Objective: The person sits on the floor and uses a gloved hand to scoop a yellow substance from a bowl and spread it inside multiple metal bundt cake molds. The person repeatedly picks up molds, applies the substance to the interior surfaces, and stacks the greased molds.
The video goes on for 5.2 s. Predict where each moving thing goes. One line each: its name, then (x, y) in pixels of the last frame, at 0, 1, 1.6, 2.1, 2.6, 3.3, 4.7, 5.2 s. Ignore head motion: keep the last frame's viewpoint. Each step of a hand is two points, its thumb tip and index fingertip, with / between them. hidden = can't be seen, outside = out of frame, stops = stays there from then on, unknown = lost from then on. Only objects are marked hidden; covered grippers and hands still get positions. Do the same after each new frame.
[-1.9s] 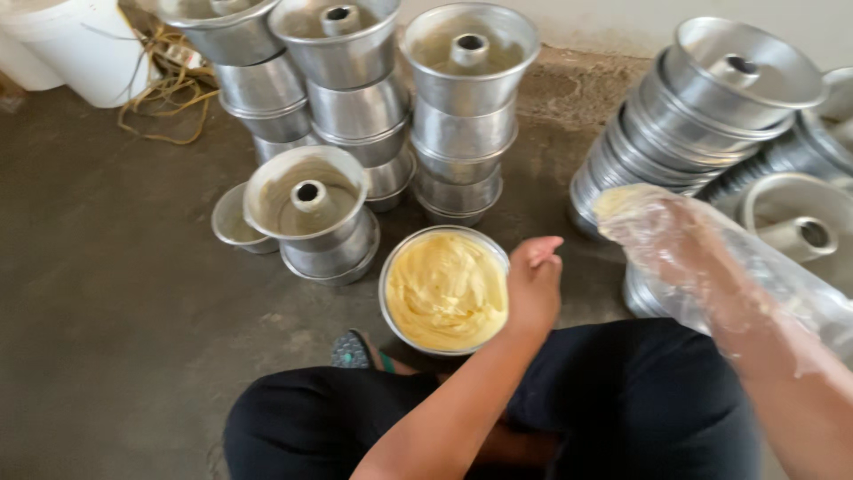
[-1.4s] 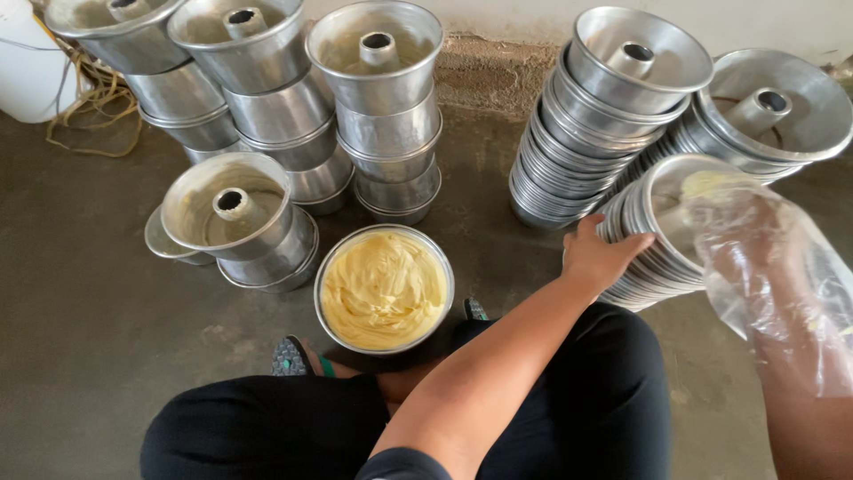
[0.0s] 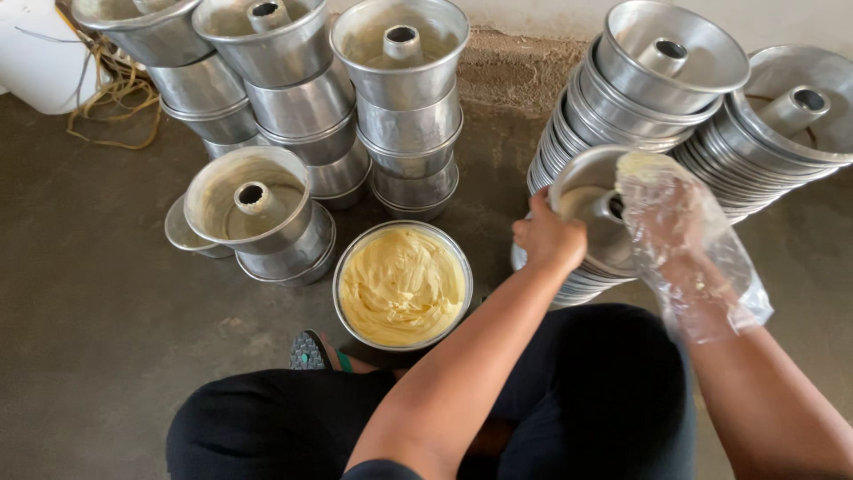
stack of nested metal bundt molds: (573, 260) (513, 250) (511, 253) (514, 252) (517, 262) (525, 269) stops
metal bundt mold: (604, 213) (525, 197) (531, 202) (534, 202) (540, 212) (547, 222) stops
left hand: (576, 224)/(540, 188) (480, 201)/(464, 166) (477, 190)/(473, 161) (490, 192)/(473, 170) (492, 193)/(489, 188) (502, 206)/(490, 231) (515, 176)/(508, 165) (524, 181)/(500, 161)
right hand: (629, 188)/(633, 169) (538, 170)/(538, 154) (530, 171)/(531, 159) (550, 159)/(543, 156) (536, 175)/(541, 156) unknown

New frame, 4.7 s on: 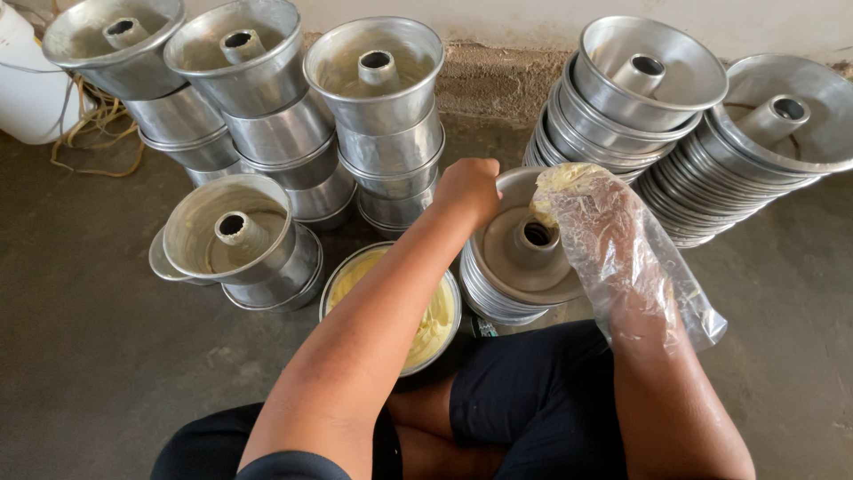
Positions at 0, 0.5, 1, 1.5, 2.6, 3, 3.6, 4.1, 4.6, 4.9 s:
metal bundt mold: (536, 237) (538, 238) (540, 238) (539, 239) (561, 234) (484, 253) (375, 345) (354, 343) (367, 336) (361, 337)
left hand: (498, 196)/(490, 184) (507, 202)/(482, 181) (507, 197)/(481, 184) (507, 196)/(495, 184) (505, 199)/(505, 212) (432, 292)/(407, 266) (373, 386)/(367, 345) (333, 355)/(355, 342) (321, 347)/(355, 338) (340, 362)/(359, 343)

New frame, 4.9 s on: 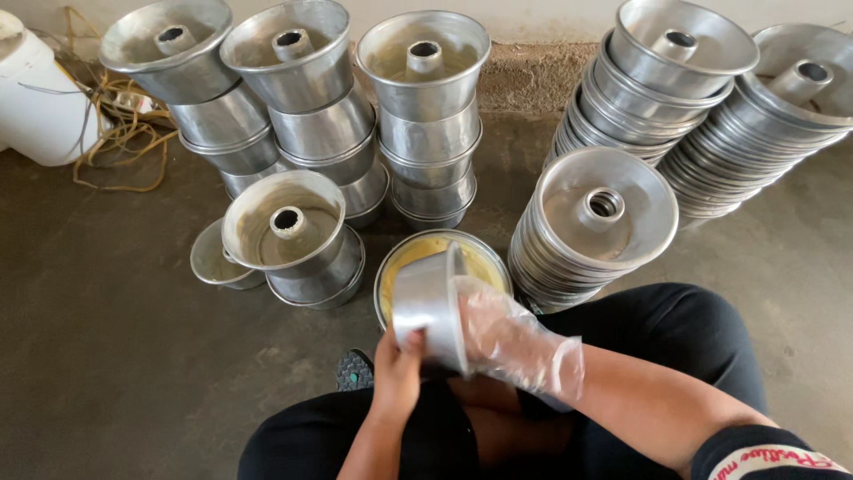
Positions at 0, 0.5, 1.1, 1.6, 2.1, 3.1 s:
metal bundt mold: (432, 308) (460, 299) (460, 302) (444, 312) (457, 299) (442, 310)
left hand: (419, 330)/(427, 316) (400, 314)/(430, 303) (432, 337)/(438, 313) (408, 330)/(422, 314) (460, 362)/(445, 324) (427, 343)/(422, 316)
right hand: (439, 342)/(428, 324) (464, 327)/(458, 310) (464, 322)/(458, 310) (457, 331)/(451, 319) (464, 316)/(463, 311) (457, 324)/(450, 319)

